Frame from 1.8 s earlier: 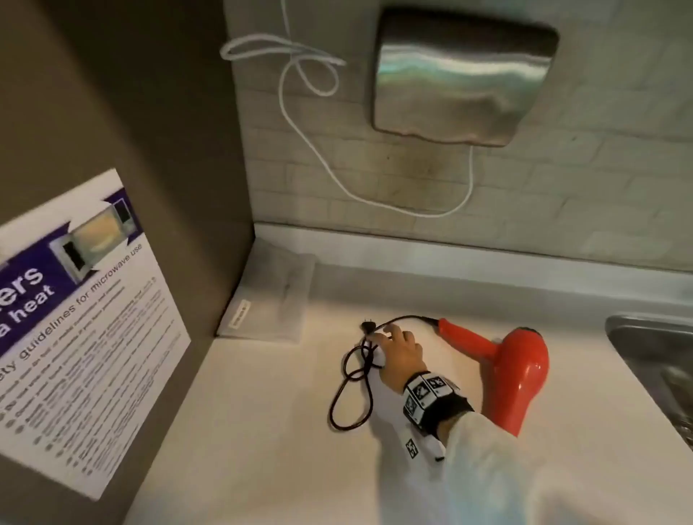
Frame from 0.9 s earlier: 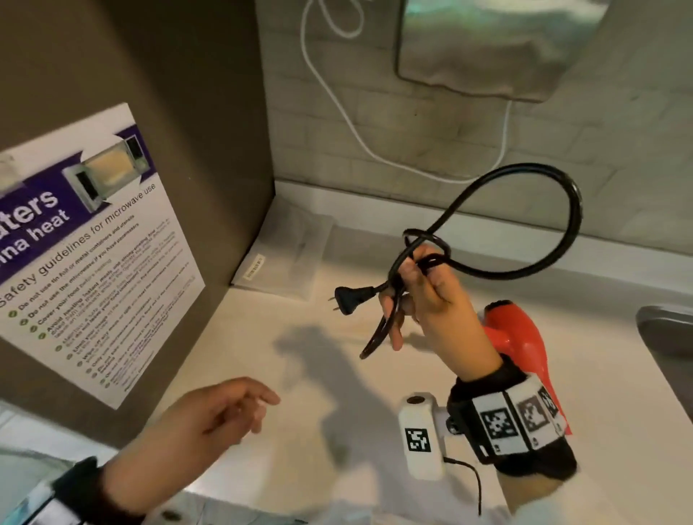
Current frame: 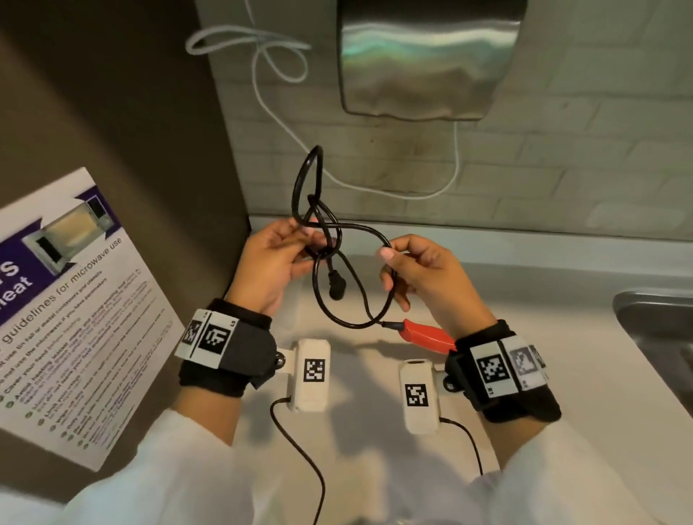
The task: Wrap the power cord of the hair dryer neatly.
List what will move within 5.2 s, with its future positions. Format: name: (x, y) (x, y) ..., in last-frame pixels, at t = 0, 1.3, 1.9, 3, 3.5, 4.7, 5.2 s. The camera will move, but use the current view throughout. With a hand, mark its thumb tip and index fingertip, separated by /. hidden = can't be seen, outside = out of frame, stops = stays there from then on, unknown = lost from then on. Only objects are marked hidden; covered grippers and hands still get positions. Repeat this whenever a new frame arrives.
red hair dryer with black power cord: (431, 338) (405, 341) (401, 346) (387, 355) (377, 362) (433, 332) (436, 334)
left hand: (307, 231)/(317, 226) (282, 257)/(292, 245) (266, 253)/(276, 250) (279, 283)/(297, 286) (273, 337)/(293, 320) (297, 325)/(296, 302) (319, 287)/(328, 287)
right hand: (382, 249)/(380, 257) (359, 247)/(357, 246) (370, 259)/(349, 254) (344, 265)/(337, 265) (371, 244)/(370, 246) (345, 321)/(336, 317) (350, 326)/(336, 319)

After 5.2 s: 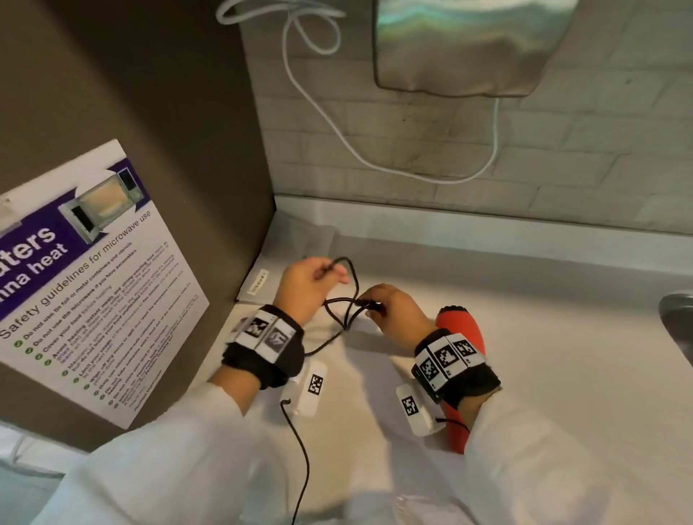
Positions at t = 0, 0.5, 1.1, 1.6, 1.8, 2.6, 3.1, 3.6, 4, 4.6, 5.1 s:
red hair dryer with black power cord: (459, 326) (462, 420) (457, 418) (448, 426) (442, 421) (398, 376) (385, 373) (335, 373) (348, 368) (355, 362) (358, 363)
left hand: (341, 270)/(350, 270) (189, 240)/(206, 244) (367, 294)/(369, 300) (369, 285)/(370, 265) (298, 250)/(313, 243) (366, 248)/(377, 239) (327, 287)/(345, 293) (339, 246)/(331, 228) (269, 245)/(287, 237) (359, 286)/(359, 281) (267, 213)/(283, 210)
right hand: (370, 312)/(357, 303) (395, 310)/(382, 272) (380, 295)/(384, 280) (369, 289)/(365, 268) (378, 276)/(371, 259) (373, 236)/(390, 254) (398, 226)/(372, 222) (317, 225)/(300, 245) (349, 219)/(351, 236) (351, 209)/(343, 229) (366, 215)/(377, 243)

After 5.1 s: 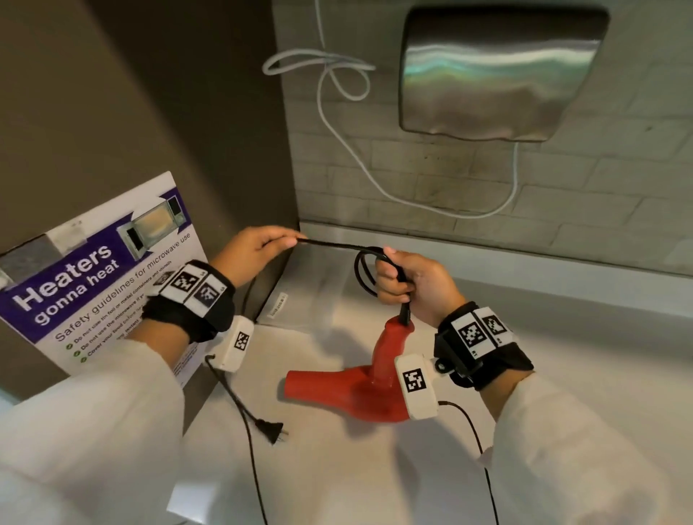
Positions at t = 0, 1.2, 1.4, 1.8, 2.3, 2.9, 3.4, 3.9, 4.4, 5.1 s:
red hair dryer with black power cord: (370, 390) (366, 391) (366, 389) (361, 389) (358, 384) (364, 390) (364, 389) (356, 386) (343, 385) (333, 387)
left hand: (293, 240)/(308, 238) (281, 258)/(295, 246) (292, 321)/(306, 314) (394, 337)/(376, 335) (355, 240)/(359, 236) (340, 272)/(341, 283) (332, 281)/(334, 287) (331, 261)/(331, 273) (339, 264)/(341, 275) (326, 259)/(328, 272)
right hand: (385, 247)/(394, 275) (371, 251)/(388, 279) (374, 245)/(380, 274) (361, 236)/(344, 274) (366, 234)/(362, 281) (386, 251)/(378, 239) (399, 243)/(385, 233) (344, 299)/(341, 253) (372, 221)/(373, 211) (366, 256)/(357, 266)

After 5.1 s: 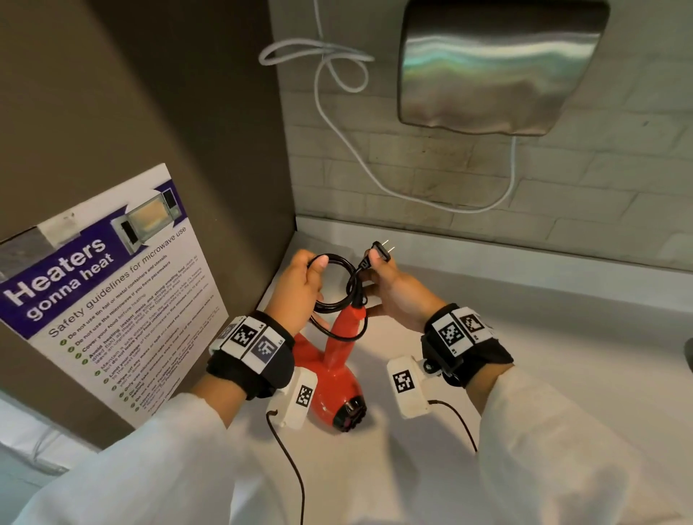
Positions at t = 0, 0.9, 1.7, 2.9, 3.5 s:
red hair dryer with black power cord: (332, 381) (327, 377) (329, 376) (331, 383) (322, 398)
left hand: (324, 254)/(327, 266) (329, 267)/(332, 275) (328, 260)/(342, 255) (379, 340)/(360, 266) (380, 364)/(387, 300)
right hand: (366, 250)/(356, 261) (427, 168)/(416, 164) (343, 292)/(333, 245) (414, 217)/(412, 229) (403, 271)/(405, 268)

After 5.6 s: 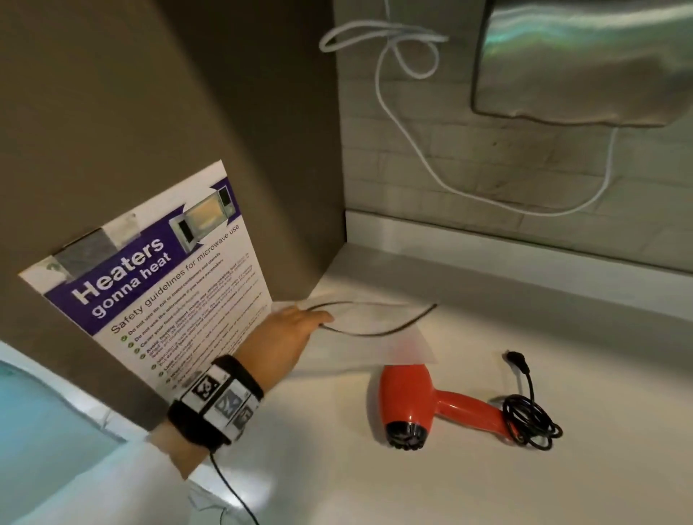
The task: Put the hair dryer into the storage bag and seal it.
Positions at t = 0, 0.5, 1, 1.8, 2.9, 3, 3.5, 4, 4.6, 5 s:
red hair dryer with black power cord: (417, 401) (417, 401) (417, 401) (465, 385) (403, 321) (403, 336) (381, 339) (365, 322) (363, 333) (368, 318)
translucent zip storage bag: hidden hidden hidden (362, 291) (384, 321) (411, 318) (394, 314) (385, 319) (377, 321) (382, 315)

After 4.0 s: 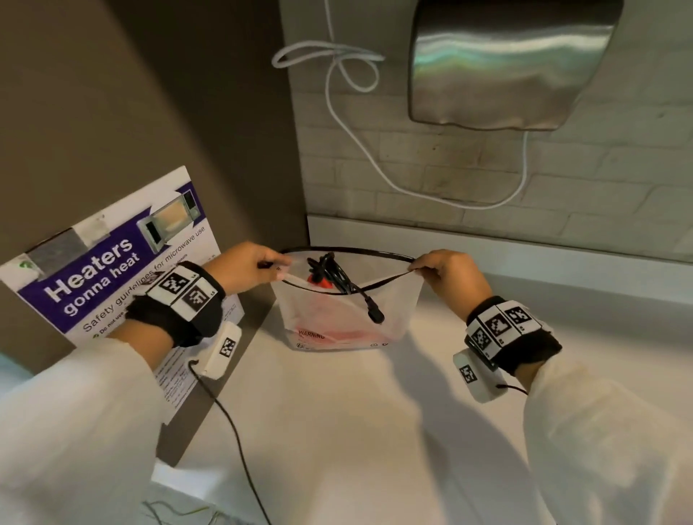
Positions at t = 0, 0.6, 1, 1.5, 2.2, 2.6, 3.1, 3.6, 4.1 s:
red hair dryer with black power cord: (330, 308) (329, 320) (333, 306) (335, 294) (352, 327) (354, 328) (349, 334) (349, 330) (344, 328)
translucent zip storage bag: (349, 305) (341, 309) (346, 303) (362, 295) (377, 313) (374, 316) (362, 322) stops
left hand: (283, 275)/(293, 260) (309, 300)/(302, 266) (334, 301)/(309, 247) (319, 272)/(314, 239) (313, 274)/(327, 249) (317, 268)/(286, 215) (318, 265)/(278, 199) (303, 265)/(282, 207) (285, 266)/(275, 217)
right hand: (421, 271)/(410, 271) (360, 347)/(397, 332) (372, 294)/(396, 324) (411, 261)/(424, 254) (458, 240)/(444, 243) (395, 255)/(415, 229) (315, 265)/(310, 262) (351, 262)/(347, 262) (406, 260)/(402, 259)

